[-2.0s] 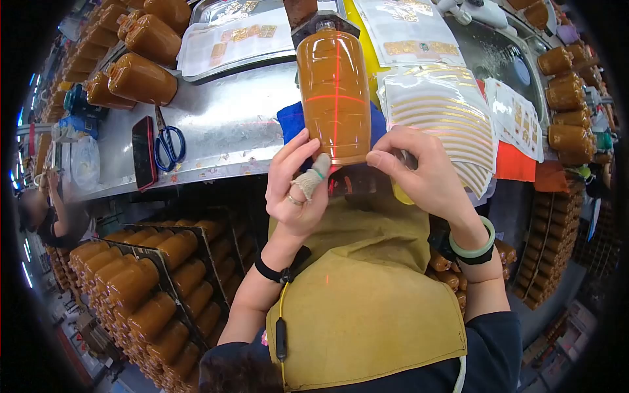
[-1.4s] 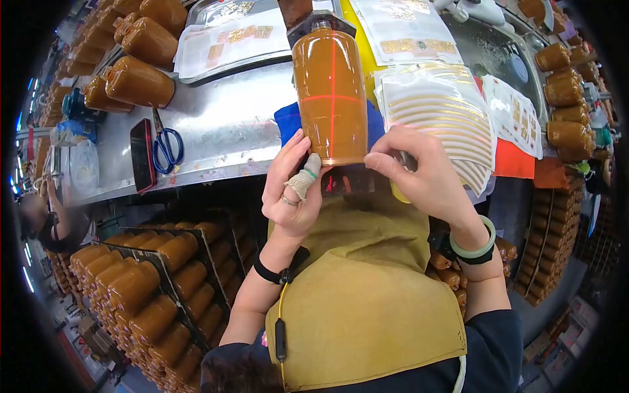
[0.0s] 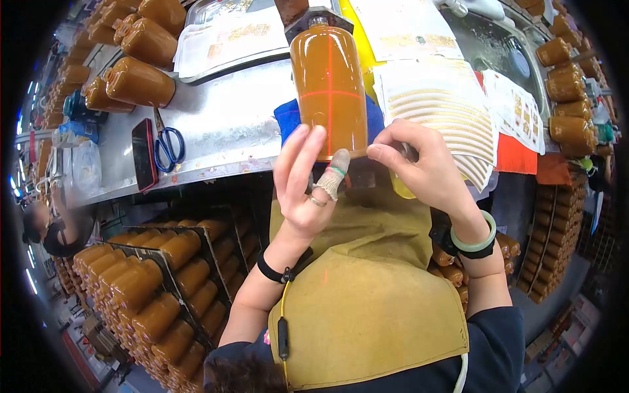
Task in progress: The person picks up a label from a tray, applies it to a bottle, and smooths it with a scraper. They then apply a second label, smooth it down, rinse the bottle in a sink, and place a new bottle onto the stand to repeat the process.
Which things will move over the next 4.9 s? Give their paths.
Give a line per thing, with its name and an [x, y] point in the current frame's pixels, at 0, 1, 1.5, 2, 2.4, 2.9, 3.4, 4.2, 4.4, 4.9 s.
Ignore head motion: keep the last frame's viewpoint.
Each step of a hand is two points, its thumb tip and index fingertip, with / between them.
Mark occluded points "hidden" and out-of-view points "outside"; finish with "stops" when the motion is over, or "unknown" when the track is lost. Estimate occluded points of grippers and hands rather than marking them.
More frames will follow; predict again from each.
dark flat scraper: [408, 153] [398, 152] [388, 146] [396, 142] [417, 144] [488, 65] [457, 31] [394, 58] [432, 80] [401, 124]
gold label with green round logo: [417, 41] [417, 41] [417, 41] [417, 41] [417, 41] [417, 41] [418, 41] [336, 99] [321, 114] [339, 129]
left hand: [331, 153]/[330, 146] [331, 155]/[336, 147] [323, 155]/[320, 155] [340, 156]/[336, 148] [337, 158]/[332, 143] [337, 150]/[297, 92] [333, 151]/[296, 102] [308, 180]/[264, 68] [279, 120]/[301, 90] [300, 121]/[294, 96]
right hand: [375, 152]/[377, 151] [364, 153]/[374, 152] [348, 152]/[367, 147] [369, 128]/[366, 138] [396, 115]/[383, 125] [480, 52]/[480, 57] [440, 37]/[447, 25] [294, 48]/[311, 75] [357, 70]/[365, 95] [372, 126]/[373, 121]

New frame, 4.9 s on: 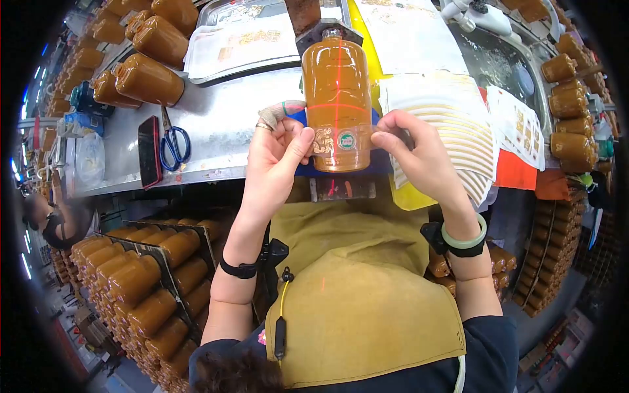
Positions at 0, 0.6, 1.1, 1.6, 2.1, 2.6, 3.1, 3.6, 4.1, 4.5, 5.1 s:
dark flat scraper: [404, 139] [402, 139] [401, 139] [400, 138] [400, 137] [407, 146] [451, 149] [489, 180] [529, 218] [556, 252] [443, 249]
black earphones with yellow cable: [286, 283] [286, 283] [286, 283] [286, 283] [286, 283] [286, 283] [286, 283] [296, 305] [298, 286] [282, 293] [337, 291]
left hand: [307, 131]/[302, 106] [310, 134]/[302, 112] [309, 135]/[301, 111] [309, 135]/[301, 111] [317, 136]/[274, 96] unknown
right hand: [376, 139]/[377, 134] [374, 132]/[372, 136] [374, 133]/[372, 137] [374, 134]/[370, 135] [375, 132]/[372, 136] [385, 127]/[380, 126] [463, 109]/[453, 93] [442, 359]/[465, 358] [468, 342]/[479, 332] [574, 317]/[567, 285] [386, 298]/[405, 283]

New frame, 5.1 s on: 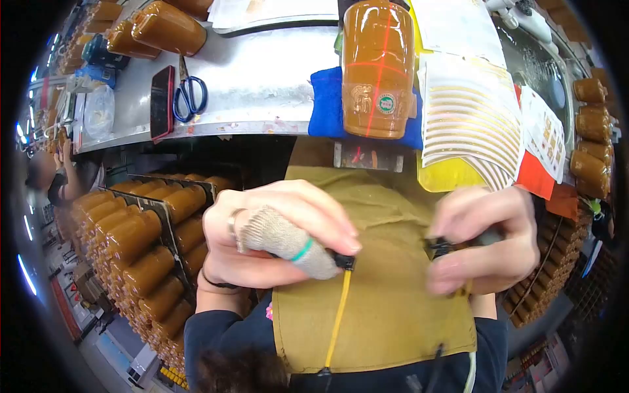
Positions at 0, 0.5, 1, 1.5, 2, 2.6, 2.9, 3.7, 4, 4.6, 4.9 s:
dark flat scraper: [484, 239] [466, 280] [473, 134] [446, 110] [460, 83] [449, 96] [433, 94] [439, 105] [442, 105] [423, 110] [429, 109]
gold label with green round logo: [382, 102] [382, 102] [382, 102] [383, 104] [383, 104] [381, 104] [381, 104] [368, 103] stops
black earphones with yellow cable: [351, 267] [376, 263] [335, 273] stops
left hand: [341, 263]/[331, 252] [354, 281]/[357, 254] [356, 170]/[327, 95] [372, 94]/[346, 43] [372, 98]/[359, 51] [358, 108]/[340, 56] [357, 113]/[340, 59] [364, 132]/[352, 96] [362, 129]/[353, 92] [354, 128]/[352, 92] [355, 128]/[351, 92]
right hand: [416, 283]/[440, 270] [375, 296]/[399, 275] [450, 112]/[447, 103] [416, 99]/[415, 91] [464, 76]/[462, 63] [410, 101]/[423, 73] [395, 108]/[414, 80] [407, 107]/[412, 90] [412, 104]/[411, 89] [435, 100]/[434, 79] [443, 97]/[445, 84]

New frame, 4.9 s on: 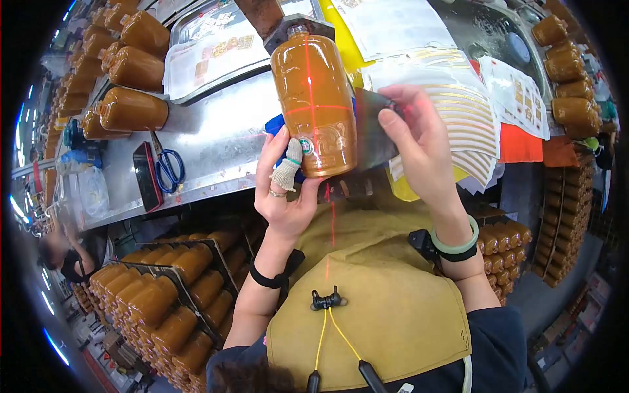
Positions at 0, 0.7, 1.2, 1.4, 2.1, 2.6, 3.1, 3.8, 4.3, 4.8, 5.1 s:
dark flat scraper: [376, 128] [377, 130] [369, 144] [357, 148] [343, 131] [301, 121] [297, 167] [403, 81] [405, 108] [383, 133] [382, 134]
left hand: [313, 167]/[294, 139] [325, 158]/[270, 90] [298, 136]/[275, 87] [273, 132]/[272, 93] [317, 166]/[293, 129] [322, 167]/[270, 127] [327, 163]/[266, 122] [325, 169]/[322, 154] [331, 162]/[353, 156] [305, 150]/[288, 109] [305, 150]/[288, 104]
right hand: [386, 111]/[386, 95] [384, 120]/[377, 99] [369, 130]/[366, 109] [356, 139]/[355, 117] [350, 169]/[322, 156] [323, 129]/[302, 107] [331, 172]/[307, 170] [411, 62]/[418, 32] [417, 93]/[417, 71] [347, 150]/[361, 124] [350, 155]/[360, 125]

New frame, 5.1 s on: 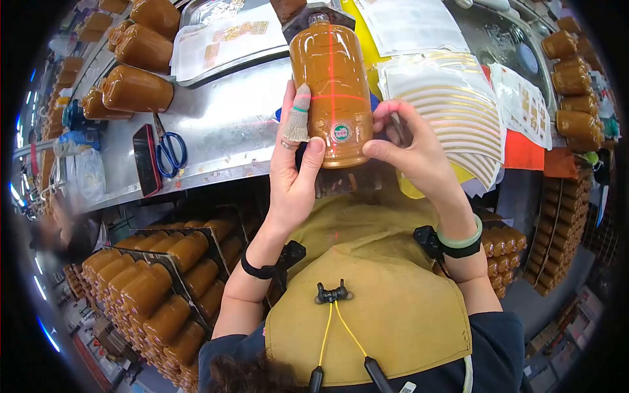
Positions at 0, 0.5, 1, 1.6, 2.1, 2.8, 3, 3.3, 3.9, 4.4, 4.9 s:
dark flat scraper: [397, 130] [400, 127] [425, 101] [389, 118] [397, 124] [336, 163] [359, 68] [355, 62] [368, 155] [444, 97] [413, 107]
gold label with green round logo: [340, 132] [339, 132] [341, 133] [341, 133] [341, 133] [330, 134] [326, 134] [324, 134] [321, 134] [330, 132] [336, 132]
left hand: [320, 139]/[306, 90] [360, 170]/[348, 133] [354, 172]/[324, 119] [322, 128]/[316, 97] [350, 169]/[325, 119] [346, 154]/[296, 104] [346, 159]/[292, 105] [346, 151]/[280, 99] [332, 154]/[294, 104] [351, 154]/[356, 127] [325, 152]/[318, 116]
right hand: [364, 148]/[376, 118] [370, 136]/[372, 113] [390, 99]/[397, 80] [345, 133]/[369, 108] [361, 134]/[372, 111] [366, 165]/[344, 157] [382, 90]/[366, 71] [386, 77]/[377, 57] [374, 184]/[354, 181] [455, 96]/[473, 73] [416, 94]/[418, 73]

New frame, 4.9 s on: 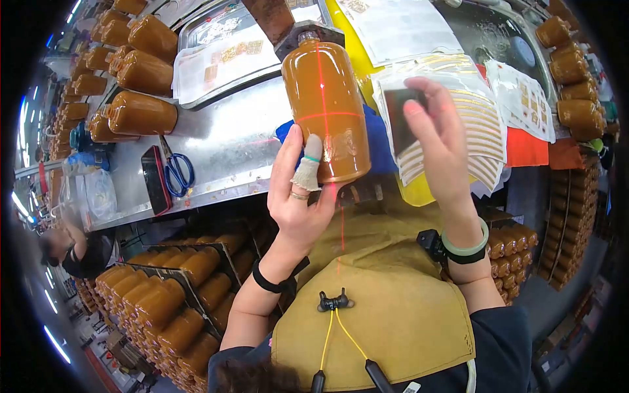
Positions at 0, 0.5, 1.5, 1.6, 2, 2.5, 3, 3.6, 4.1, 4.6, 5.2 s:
dark flat scraper: [404, 118] [381, 126] [388, 129] [394, 118] [347, 178] [338, 95] [329, 134] [318, 180] [386, 150] [392, 145] [408, 32]
left hand: [323, 168]/[312, 134] [332, 166]/[310, 135] [347, 175]/[348, 142] [350, 170]/[359, 141] [338, 167]/[289, 126] [337, 165]/[292, 120] [339, 165]/[293, 118] [347, 164]/[291, 118] [336, 174]/[310, 133] [331, 177]/[315, 163] [295, 138]/[282, 101]
right hand: [404, 104]/[407, 83] [346, 137]/[363, 115] [384, 111]/[369, 102] [396, 97]/[384, 78] [365, 191]/[347, 188] [366, 116]/[348, 103] [352, 160]/[335, 153] [351, 183]/[327, 178] [387, 142]/[397, 127] [391, 137]/[394, 119] [404, 32]/[392, 17]

